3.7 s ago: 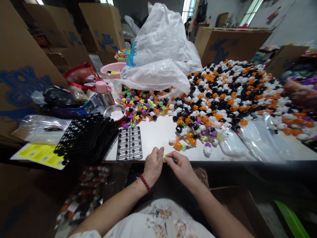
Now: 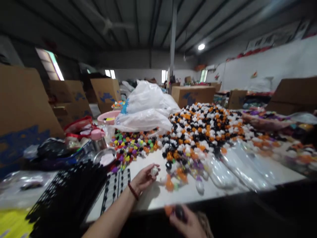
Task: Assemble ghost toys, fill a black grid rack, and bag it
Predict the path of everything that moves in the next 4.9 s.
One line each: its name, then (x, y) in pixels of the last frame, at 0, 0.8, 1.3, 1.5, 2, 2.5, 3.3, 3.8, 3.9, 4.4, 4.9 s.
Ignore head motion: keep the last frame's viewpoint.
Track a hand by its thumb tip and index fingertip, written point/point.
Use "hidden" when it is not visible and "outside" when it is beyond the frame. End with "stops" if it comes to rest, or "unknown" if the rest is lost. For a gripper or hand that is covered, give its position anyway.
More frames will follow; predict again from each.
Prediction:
white ghost toy piece: (155, 172) (164, 207) (166, 206) hidden hidden hidden hidden hidden hidden hidden hidden
black ghost toy: (179, 212) (184, 213) (176, 215) (185, 182) (180, 189) (181, 219) (175, 204) (171, 194) (172, 195) (173, 199) hidden
white ghost shell: hidden hidden hidden hidden hidden hidden hidden (165, 187) (166, 187) (169, 193) hidden
left hand: (155, 166)/(159, 168) (164, 191)/(166, 202) (164, 191)/(166, 206) (157, 179)/(161, 189) (142, 160)/(143, 158) (161, 149)/(164, 142) (155, 164)/(154, 157) (163, 181)/(166, 181) (164, 182)/(166, 183) (169, 188)/(170, 188) (154, 179)/(157, 181)
right hand: (169, 215)/(168, 209) (175, 214)/(175, 215) (167, 214)/(167, 219) (178, 182)/(179, 183) (176, 188)/(175, 183) (177, 215)/(172, 217) (172, 207)/(170, 199) (173, 200)/(171, 205) (174, 201)/(172, 208) (175, 203)/(176, 211) (181, 175)/(179, 175)

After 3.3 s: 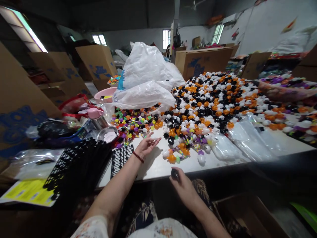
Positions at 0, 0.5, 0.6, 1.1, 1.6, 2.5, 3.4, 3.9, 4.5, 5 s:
black ghost toy: (175, 174) (172, 167) (173, 167) (174, 170) hidden hidden hidden hidden hidden hidden
white ghost shell: hidden (166, 161) (167, 161) (169, 166) hidden hidden hidden hidden hidden hidden
white ghost shell: hidden hidden hidden hidden hidden hidden (146, 152) (147, 157) (154, 169) (159, 170)
left hand: (156, 140)/(154, 133) (163, 155)/(167, 155) (165, 156)/(167, 157) (170, 162)/(171, 162) (155, 153)/(158, 155) (152, 152)/(153, 150) (140, 148)/(142, 144) (144, 147)/(144, 147) (152, 154)/(156, 153) (156, 155)/(159, 159)
right hand: (172, 177)/(171, 169) (174, 172)/(171, 175) (175, 173)/(173, 177) (176, 174)/(176, 179) (182, 150)/(180, 149) (152, 132)/(150, 130) (141, 149)/(140, 145) (149, 153)/(149, 155) (164, 151)/(168, 152) (168, 157)/(170, 157)

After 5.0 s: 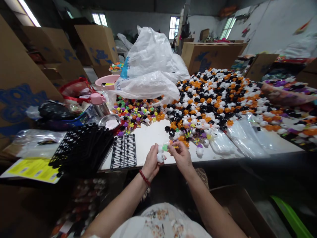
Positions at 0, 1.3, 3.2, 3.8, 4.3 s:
white ghost shell: (160, 157) (152, 149) (152, 146) hidden hidden
green toy insert with stem: (165, 147) (181, 126) hidden hidden hidden
left hand: (158, 143)/(161, 147) (150, 139)/(154, 145) unknown
right hand: (170, 146)/(172, 146) (185, 126)/(184, 126) (153, 142)/(155, 144) (176, 114)/(183, 108) (150, 124)/(148, 121)

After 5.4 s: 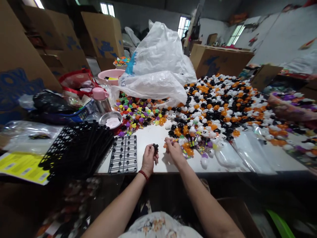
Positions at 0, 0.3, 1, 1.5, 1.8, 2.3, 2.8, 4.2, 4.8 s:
left hand: (154, 146)/(155, 147) (155, 147)/(157, 148) (155, 147)/(156, 150) (154, 147)/(156, 150) (155, 147)/(157, 152) (152, 146)/(156, 149) (153, 146)/(156, 148) (146, 143)/(150, 145) (146, 142)/(151, 146)
right hand: (166, 138)/(164, 142) (163, 141)/(164, 144) (159, 144)/(160, 148) (164, 143)/(165, 144) (160, 147)/(160, 148) (162, 145)/(164, 145) (166, 141)/(168, 143) (152, 123)/(153, 122) (160, 139)/(157, 139)

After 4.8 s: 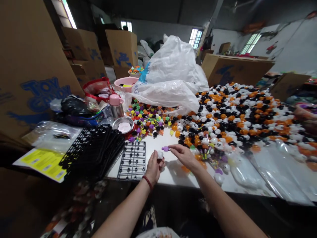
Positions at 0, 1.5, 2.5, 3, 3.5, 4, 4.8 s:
left hand: (156, 149)/(160, 154) (162, 152)/(164, 154) (162, 153)/(164, 156) (138, 131)/(137, 127) (157, 146)/(159, 147) (161, 151)/(163, 155) (162, 152)/(163, 156)
right hand: (170, 148)/(167, 147) (188, 129)/(190, 125) (170, 128)/(171, 128) unknown

